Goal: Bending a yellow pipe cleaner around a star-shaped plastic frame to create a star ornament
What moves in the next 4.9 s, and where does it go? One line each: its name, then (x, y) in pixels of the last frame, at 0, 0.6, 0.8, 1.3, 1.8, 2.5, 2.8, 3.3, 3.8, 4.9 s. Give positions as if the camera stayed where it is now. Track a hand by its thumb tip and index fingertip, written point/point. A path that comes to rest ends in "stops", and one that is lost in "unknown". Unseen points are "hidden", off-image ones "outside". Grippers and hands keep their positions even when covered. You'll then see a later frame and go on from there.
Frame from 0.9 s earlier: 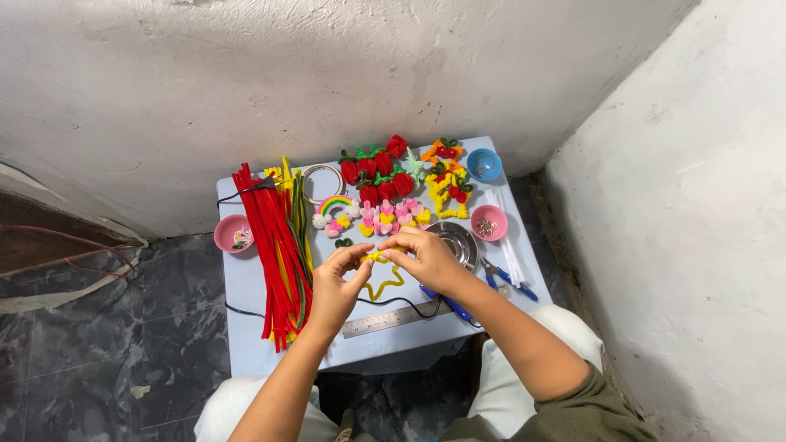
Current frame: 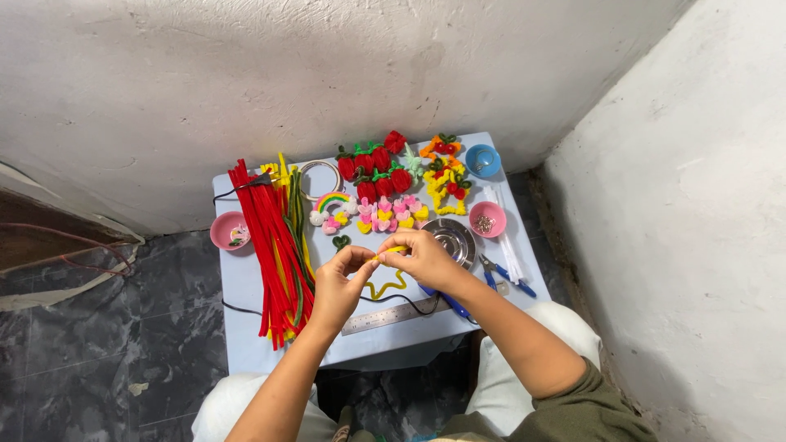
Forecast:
left hand: (377, 262)/(375, 256) (369, 259)/(377, 250) (363, 255)/(372, 247) (369, 261)/(375, 254) (377, 266)/(376, 258) (371, 264)/(371, 256) (370, 263)/(369, 255) (360, 258)/(360, 250) (366, 263)/(368, 256) (367, 269)/(366, 237)
right hand: (380, 259)/(378, 254) (388, 248)/(386, 246) (398, 249)/(397, 251) (378, 274)/(374, 270) (388, 238)/(385, 240) (377, 277)/(380, 267) (375, 277)/(376, 246) (382, 263)/(366, 264) (392, 245)/(386, 246) (383, 246)/(378, 233)

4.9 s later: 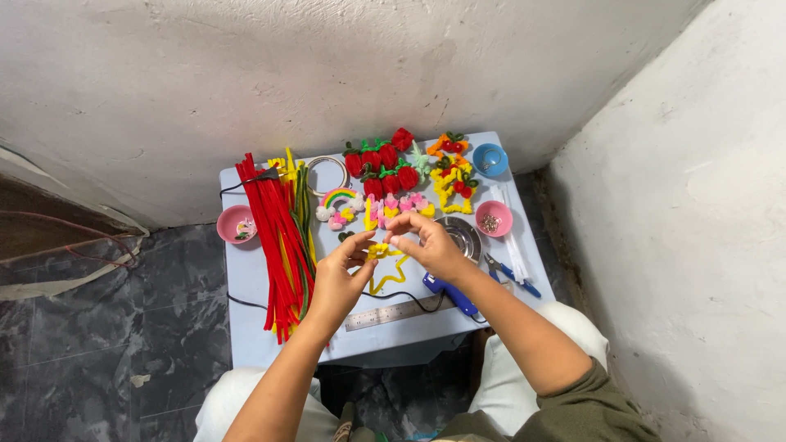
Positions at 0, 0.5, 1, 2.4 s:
left hand: (374, 264)/(373, 232) (381, 256)/(380, 244) (376, 254)/(378, 251) (380, 266)/(374, 244)
right hand: (391, 242)/(385, 228) (384, 251)/(384, 243) stops

